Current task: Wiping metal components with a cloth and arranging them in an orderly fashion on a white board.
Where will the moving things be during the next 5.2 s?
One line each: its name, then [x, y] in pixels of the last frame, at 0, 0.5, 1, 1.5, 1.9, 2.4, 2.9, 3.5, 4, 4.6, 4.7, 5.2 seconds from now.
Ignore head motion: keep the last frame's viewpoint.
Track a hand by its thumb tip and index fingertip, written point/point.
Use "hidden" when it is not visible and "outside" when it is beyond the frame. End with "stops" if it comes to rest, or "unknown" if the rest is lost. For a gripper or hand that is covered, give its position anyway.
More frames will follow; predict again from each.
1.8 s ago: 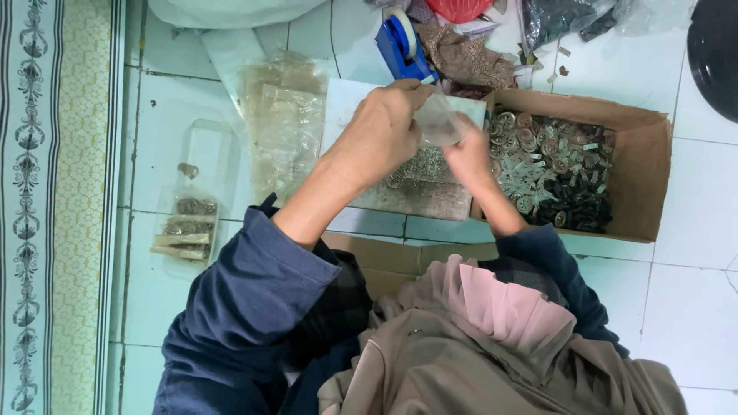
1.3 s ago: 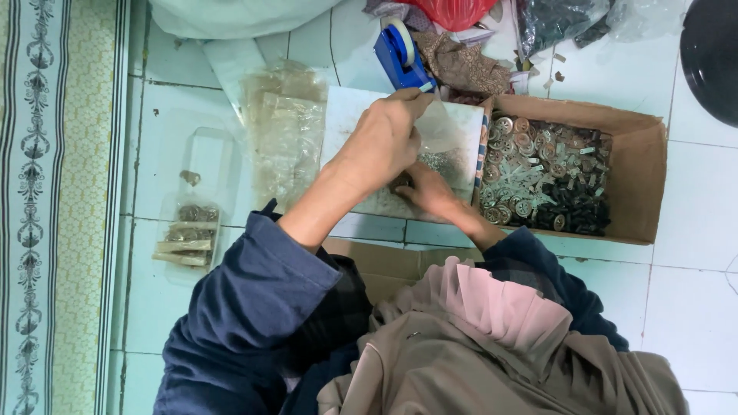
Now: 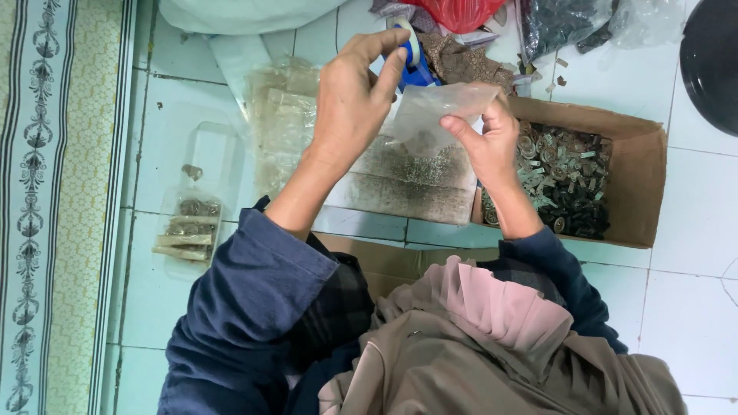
small clear plastic bag: [436, 115] [418, 128] [409, 130] [419, 155] [416, 174] [416, 176] [413, 174] [414, 160] [414, 151] stops
round metal wheel: hidden hidden [408, 111] [411, 120] [408, 134] stops
left hand: [402, 51]/[406, 35] [388, 73]/[401, 57] [363, 93]/[379, 78] [396, 117]/[403, 110] [394, 172]/[412, 155] [392, 215]/[409, 180] [397, 211]/[407, 203] [390, 178]/[387, 145] [404, 191]/[413, 173] [404, 183]/[405, 170] [398, 170]/[396, 166] [394, 166]/[407, 158]
right hand: [446, 119]/[458, 101] [422, 121]/[435, 119] [420, 164]/[428, 158] [461, 154]/[439, 142] [454, 167]/[428, 138] [442, 178]/[420, 160] [431, 230]/[413, 197] [428, 179]/[440, 160] [428, 173]/[426, 156] [423, 171]/[423, 168] [424, 169]/[426, 163] [423, 157]/[424, 155]

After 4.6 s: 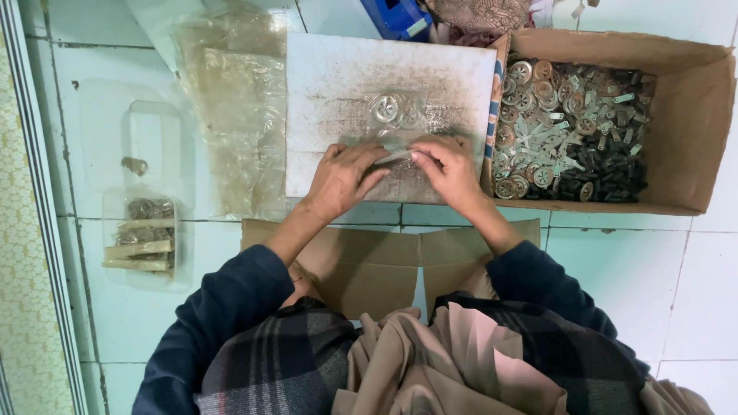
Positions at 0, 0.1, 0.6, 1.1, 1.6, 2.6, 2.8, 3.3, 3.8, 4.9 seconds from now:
small clear plastic bag: [395, 127] [395, 126] [394, 121] [395, 120] [396, 118] [395, 109] [398, 106] [401, 102] stops
left hand: [386, 169]/[387, 153] [377, 154]/[375, 148] [373, 148]/[388, 137] [383, 158]/[387, 139] [375, 140]/[368, 140] [384, 131]/[377, 129] [381, 120]/[382, 114] [372, 128]/[386, 121] [366, 121]/[386, 117] [367, 120]/[386, 117]
right hand: [410, 152]/[409, 147] [411, 147]/[413, 140] [409, 133]/[410, 131] [407, 164]/[411, 139] [422, 138]/[431, 138] [420, 131]/[427, 123] [421, 127]/[430, 121] [438, 68]/[439, 62] [415, 11]/[416, 17] [450, 10]/[447, 9]

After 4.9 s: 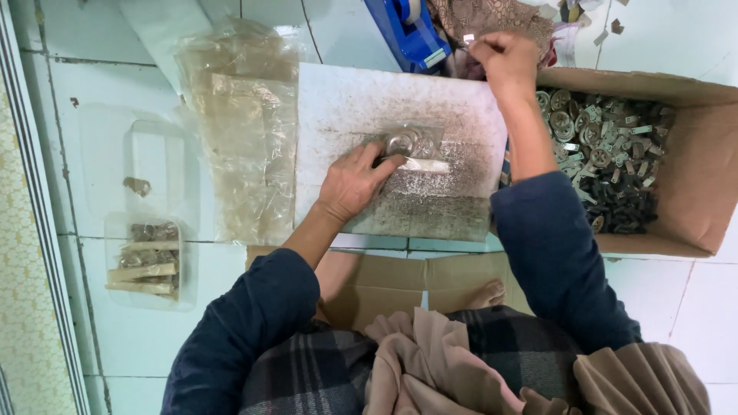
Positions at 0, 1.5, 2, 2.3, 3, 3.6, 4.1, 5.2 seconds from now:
small clear plastic bag: [415, 150] [405, 151] [403, 164] [301, 184] [136, 241] [134, 236] stops
round metal wheel: [400, 144] [400, 144] [393, 155] [289, 179] hidden hidden hidden hidden
brown patterned cloth: [490, 18] [490, 18] [490, 18] [490, 18] [490, 18] [490, 18] [466, 13] [456, 97]
left hand: [380, 158]/[400, 157] [379, 170]/[389, 164] [378, 177]/[376, 159] [280, 196]/[265, 164] [131, 263]/[104, 254] [293, 71]/[288, 33] outside [413, 111]/[430, 100]
right hand: [472, 46]/[468, 45] [422, 141]/[428, 136] [410, 147]/[418, 140] [300, 171]/[305, 170] [138, 235]/[123, 235] [358, 37]/[343, 17] [497, 48]/[502, 19] [444, 147]/[433, 101]

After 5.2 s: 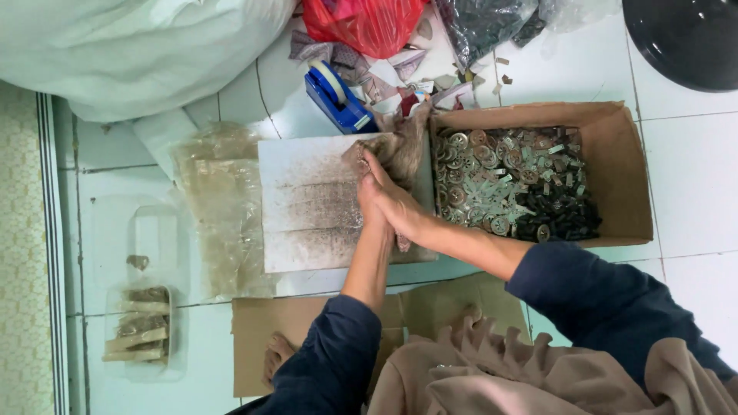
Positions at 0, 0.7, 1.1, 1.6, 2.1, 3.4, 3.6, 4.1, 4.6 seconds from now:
brown patterned cloth: [395, 150] [378, 173] [380, 184] [394, 159] [398, 174] [379, 158] [389, 134] [433, 103] [404, 108]
left hand: [364, 165]/[380, 157] [356, 161]/[378, 164] [357, 169]/[375, 173] [379, 170]/[391, 176] [389, 173]/[410, 168] [338, 154]/[338, 135] [351, 116]/[345, 97] [429, 93]/[419, 71] [481, 228]/[485, 222]
right hand: [367, 175]/[366, 151] [388, 192]/[351, 154] [382, 215]/[378, 214] [390, 171]/[376, 165] [383, 183]/[382, 149] [396, 185]/[385, 178] [418, 186]/[408, 179] [535, 159]/[526, 153] [508, 237]/[500, 221]

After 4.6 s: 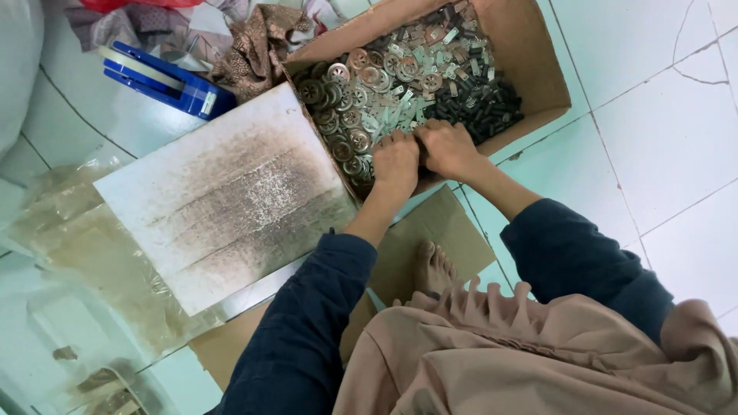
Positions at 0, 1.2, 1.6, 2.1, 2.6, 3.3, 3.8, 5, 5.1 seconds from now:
round metal wheel: hidden hidden hidden hidden hidden [370, 135] [225, 176] [222, 181] [222, 181]
round metal wheel: hidden hidden hidden hidden hidden [391, 117] [252, 164] [245, 168] [245, 168]
left hand: [402, 153]/[404, 145] [215, 161]/[210, 148] [213, 147]/[208, 123] [405, 140]/[409, 118] [394, 158]/[399, 164] [373, 142]/[380, 138] [223, 185]/[229, 175] [367, 157]/[373, 163] [379, 168]/[385, 172]
right hand: [431, 153]/[418, 138] [224, 149]/[215, 143] [240, 135]/[227, 129] [426, 123]/[418, 122] [452, 136]/[450, 130] [397, 117]/[385, 103] [257, 164]/[240, 153] [384, 155]/[383, 145] [395, 169]/[396, 156]

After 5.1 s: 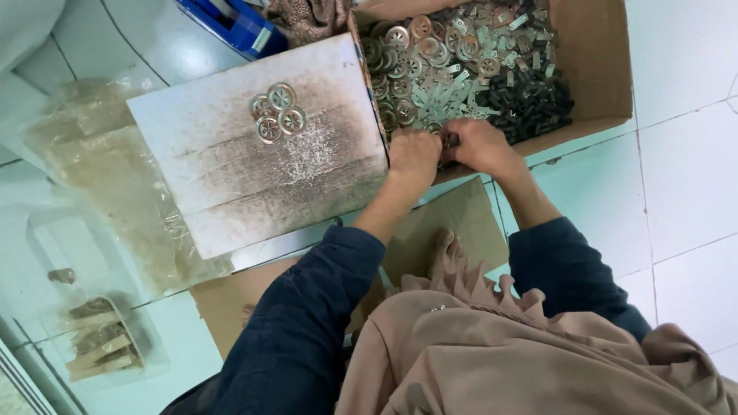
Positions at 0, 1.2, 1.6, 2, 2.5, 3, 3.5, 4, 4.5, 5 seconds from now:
copper-tinted metal wheel: hidden [425, 131] [316, 135] [258, 152] [261, 153] [278, 151] stops
copper-tinted metal wheel: hidden hidden [431, 156] [417, 143] [394, 121] [296, 144] stops
left hand: [420, 148]/[425, 153] [430, 132]/[423, 127] [316, 132]/[313, 128] [254, 148]/[255, 144] [259, 146]/[258, 142] [276, 144]/[273, 140] [315, 112]/[314, 108] [421, 138]/[424, 132] [411, 134]/[417, 127] [372, 136]/[374, 130]
right hand: [440, 152]/[443, 138] [445, 136]/[448, 128] [419, 144]/[432, 146] [423, 161]/[420, 162] [404, 116]/[401, 114] [297, 138]/[293, 133] [355, 94]/[355, 87] [433, 154]/[440, 137] [442, 149]/[435, 139] [400, 127]/[400, 115]

